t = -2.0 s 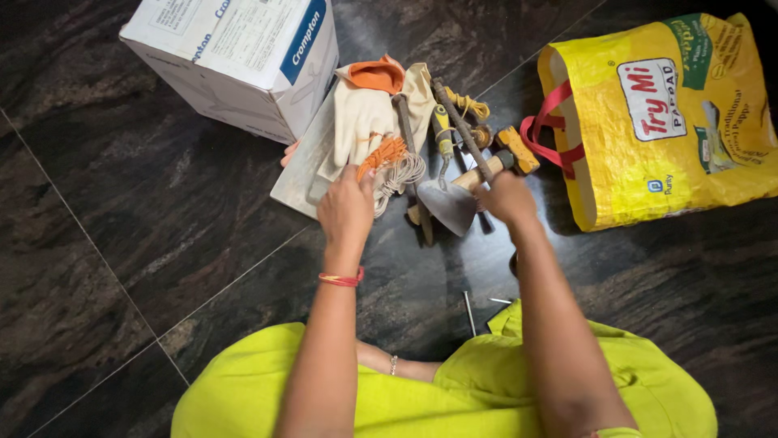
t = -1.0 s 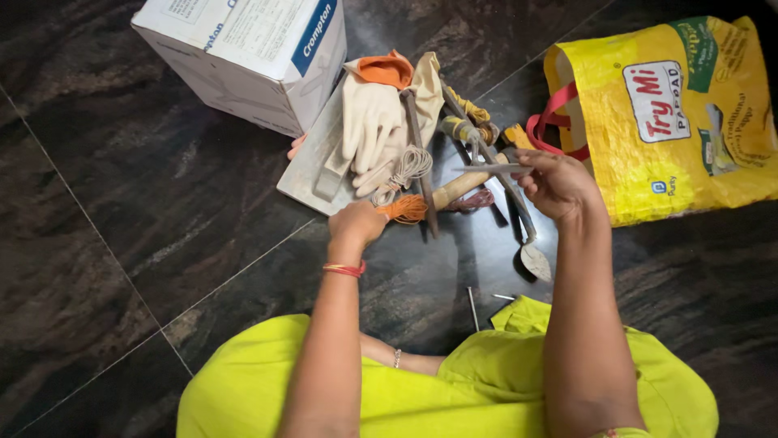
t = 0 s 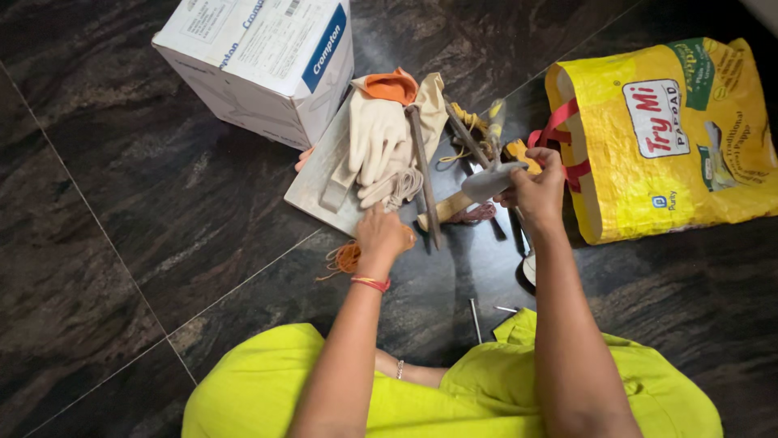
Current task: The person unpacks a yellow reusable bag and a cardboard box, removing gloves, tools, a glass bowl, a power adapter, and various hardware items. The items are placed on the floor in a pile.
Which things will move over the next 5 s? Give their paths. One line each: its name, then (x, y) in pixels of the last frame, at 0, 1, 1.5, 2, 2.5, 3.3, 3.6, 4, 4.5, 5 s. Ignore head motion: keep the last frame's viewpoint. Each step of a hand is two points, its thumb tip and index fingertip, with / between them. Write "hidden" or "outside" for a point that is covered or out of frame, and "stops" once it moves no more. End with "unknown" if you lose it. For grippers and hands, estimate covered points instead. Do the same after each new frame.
white string bundle: (404, 189) (412, 182) (408, 234) stops
cream rubber gloves with orange cuffs: (384, 129) (403, 121) (389, 123) (357, 125) (379, 149) (513, 127) stops
grey plastering float: (333, 176) (333, 176) (333, 176) (333, 176) (333, 176) (372, 149) (382, 145) (414, 137) (442, 129) (435, 135)
yellow-handled trowel: (491, 162) (477, 147) (477, 147) (477, 147) (477, 147) (477, 147) (477, 147) hidden hidden hidden
pointed iron chisel: (425, 176) (437, 161) (437, 155) (463, 164) (469, 191) stops
long iron rod chisel: (477, 151) (477, 151) (477, 151) (477, 151) (477, 151) (477, 151) (526, 173) (526, 169) (566, 165) (566, 165)
left hand: (407, 234)/(394, 223) (397, 176)/(395, 167) (362, 147)/(356, 136) (305, 137)/(299, 125) (353, 157)/(347, 143) (341, 175)/(294, 168) (367, 189)/(317, 181) (412, 187)/(356, 179) (445, 192)/(402, 179) (494, 315)/(489, 313)
right hand: (514, 173)/(530, 157) (431, 203)/(441, 172) (440, 205)/(448, 200) (443, 207)/(449, 210) (430, 187)/(442, 197) (548, 183)/(550, 185) (513, 194)/(524, 209) (525, 174)/(530, 179) (564, 199)/(582, 199) (524, 242)/(537, 249)

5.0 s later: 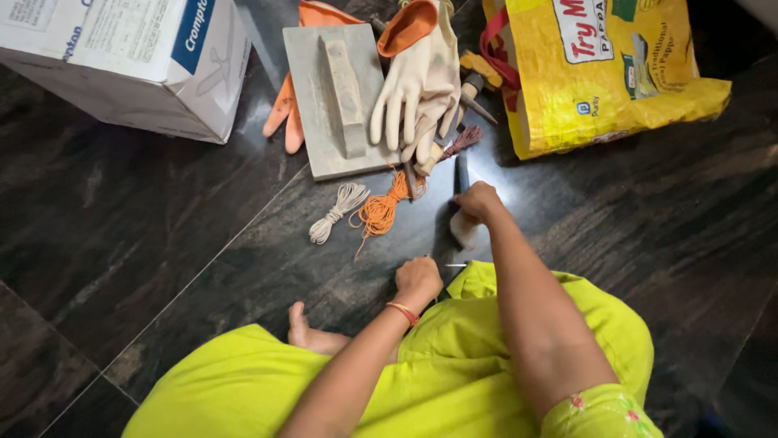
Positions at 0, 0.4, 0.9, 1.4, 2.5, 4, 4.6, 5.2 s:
white Crompton cardboard box: (128, 55) (128, 55) (128, 55) (128, 55) (94, 37) (93, 78) (183, 183) (188, 170)
white string bundle: (338, 213) (338, 213) (338, 213) (338, 213) (338, 213) (338, 213) (335, 224) (345, 195)
grey plastering float: (343, 100) (343, 100) (343, 100) (343, 100) (343, 100) (337, 59) (278, 81) (278, 81)
small black-handled leaf trowel: (463, 207) (474, 176) (461, 193) stops
long steel nails: (447, 266) (464, 255) (424, 181) (432, 166) (371, 168) hidden hidden hidden
orange rubber glove: (287, 109) (287, 109) (287, 109) (287, 109) (287, 109) (245, 64) outside outside
left hand: (433, 276)/(429, 276) (456, 259)/(456, 254) (419, 191)/(415, 195) (411, 169)/(415, 143) (164, 61)/(51, 31) (85, 98)/(66, 94) (266, 171)/(257, 168) (192, 199)/(208, 192)
right hand: (453, 197)/(468, 202) (472, 156)/(482, 160) (458, 152)/(462, 167) (438, 142)/(421, 150) (374, 165)/(369, 156) (373, 85)/(408, 87) (315, 244)/(340, 237) (343, 193)/(355, 197)

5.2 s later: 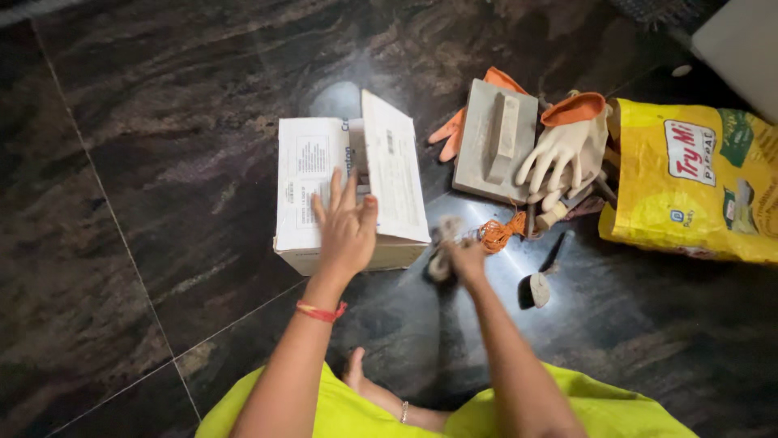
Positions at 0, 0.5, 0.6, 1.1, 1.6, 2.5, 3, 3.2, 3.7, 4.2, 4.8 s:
white Crompton cardboard box: (349, 189) (347, 189) (347, 189) (345, 205) (352, 206) (419, 219) (424, 227) (422, 220) (429, 240) (431, 234) (412, 231)
white string bundle: (445, 246) (519, 177) (521, 182) (521, 182) (521, 182) hidden hidden hidden hidden hidden hidden
long steel nails: hidden hidden (484, 191) hidden hidden hidden (502, 258) hidden hidden hidden (465, 127)
left hand: (377, 202)/(375, 204) (421, 216)/(425, 188) (420, 217)/(417, 187) (355, 211)/(356, 184) (284, 198)/(244, 214) (373, 208)/(346, 182) (415, 277)/(359, 194) (405, 278)/(367, 196) (403, 302)/(368, 233) (433, 298)/(386, 205) (426, 236)/(377, 190)
right hand: (446, 243)/(454, 249) (501, 168)/(500, 171) (464, 171)/(473, 168) (480, 201)/(489, 194) (405, 202)/(413, 190) (467, 189)/(492, 185) (487, 289)/(487, 244) (477, 269)/(487, 252) (475, 281)/(484, 270) (461, 201)/(482, 198) (448, 135)/(463, 127)

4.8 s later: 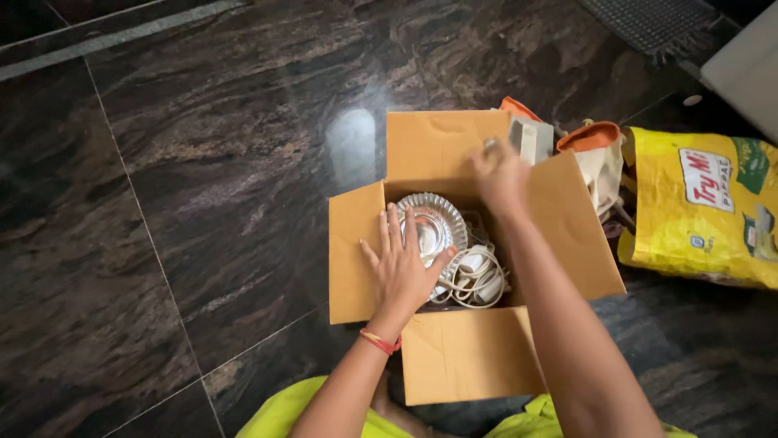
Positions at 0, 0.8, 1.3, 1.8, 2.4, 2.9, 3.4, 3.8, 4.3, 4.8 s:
long steel nails: (490, 148) hidden hidden (545, 240) hidden hidden (465, 263) hidden hidden hidden
white power adapters with cords: (474, 276) (474, 276) (465, 283) (475, 283) (491, 226) (402, 232) (186, 209) (198, 246) (228, 247) (242, 249)
silver fluted plate: (429, 231) (425, 232) (423, 237) (430, 237) (440, 243) (443, 252) (437, 242) (458, 245) (454, 240) (446, 241)
left hand: (455, 252)/(406, 208) (440, 287)/(426, 238) (430, 278)/(427, 279) (447, 246)/(444, 244) (437, 230)/(442, 209) (393, 223)/(392, 191) (162, 234)/(164, 183) (213, 232)/(185, 242) (281, 230)/(252, 214) (413, 226)/(407, 187)
right hand: (474, 156)/(488, 149) (470, 253)/(469, 225) (479, 269)/(451, 256) (501, 288)/(471, 249) (490, 240)/(496, 182) (423, 239)/(428, 186) (445, 213)/(437, 216) (441, 222)/(435, 223) (439, 232)/(436, 232) (463, 219)/(472, 210)

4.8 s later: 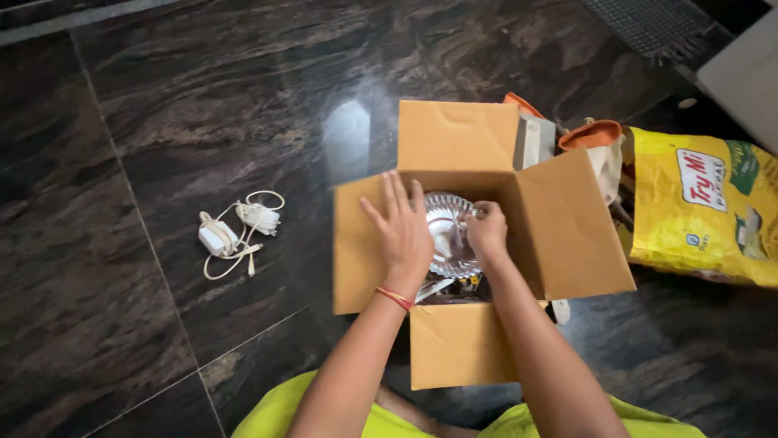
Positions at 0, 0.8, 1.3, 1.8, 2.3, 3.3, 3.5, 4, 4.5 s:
long steel nails: hidden (457, 204) (450, 227) hidden hidden hidden hidden hidden hidden
silver fluted plate: (447, 234) (441, 234) (436, 234) (440, 234) (445, 232) (460, 202) (480, 200) (519, 191) (531, 185)
silver fluted plate: hidden hidden hidden hidden hidden hidden (472, 234) (447, 206) (448, 196)
left hand: (418, 216)/(412, 178) (464, 245)/(435, 226) (434, 245)/(428, 241) (426, 229)/(432, 217) (408, 204)/(411, 192) (419, 214)/(413, 188) (431, 213)/(429, 184) (422, 204)/(424, 188) (410, 193)/(412, 189)
right hand: (466, 213)/(474, 203) (470, 197)/(458, 193) (473, 189)/(463, 183) (438, 233)/(439, 224) (413, 262)/(426, 239) (463, 254)/(476, 226) (510, 200)/(527, 187) (563, 186)/(560, 177) (568, 192)/(570, 183)

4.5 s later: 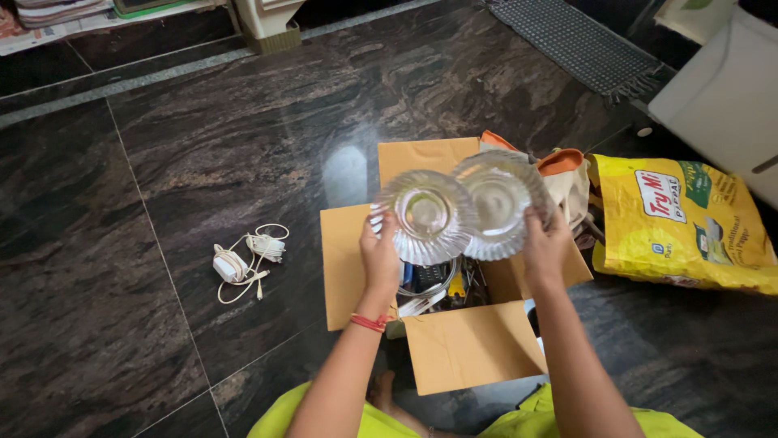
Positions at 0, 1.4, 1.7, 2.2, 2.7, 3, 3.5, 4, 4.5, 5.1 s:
white Crompton cardboard box: (445, 253) (429, 251) (421, 254) (422, 250) (425, 252) (432, 250) (430, 264) (440, 263) stops
long steel nails: hidden hidden hidden hidden (617, 258) (510, 245) (446, 241) (450, 247) (470, 256) hidden
silver fluted plate: (495, 204) (601, 217) (610, 296) (593, 313) (602, 319) stops
coil of silver wire: (425, 268) (425, 268) (425, 268) (425, 268) (425, 268) (425, 268) (425, 268) (413, 256) (416, 259) (421, 260)
left hand: (389, 215)/(392, 212) (549, 303)/(527, 252) (517, 302)/(511, 276) (518, 300)/(513, 273) (540, 308)/(532, 277) (491, 326)/(479, 283) (457, 326)/(457, 326) (428, 261)/(419, 255) (405, 255)/(414, 259) (405, 253)/(412, 256)
right hand: (528, 209)/(529, 201) (631, 228)/(626, 218) (638, 301)/(637, 294) (621, 323)/(630, 331) (609, 262)/(600, 264) (508, 251)/(495, 247) (448, 252)/(442, 245) (446, 252)/(440, 251) (465, 229)/(455, 221) (443, 244)/(446, 245)

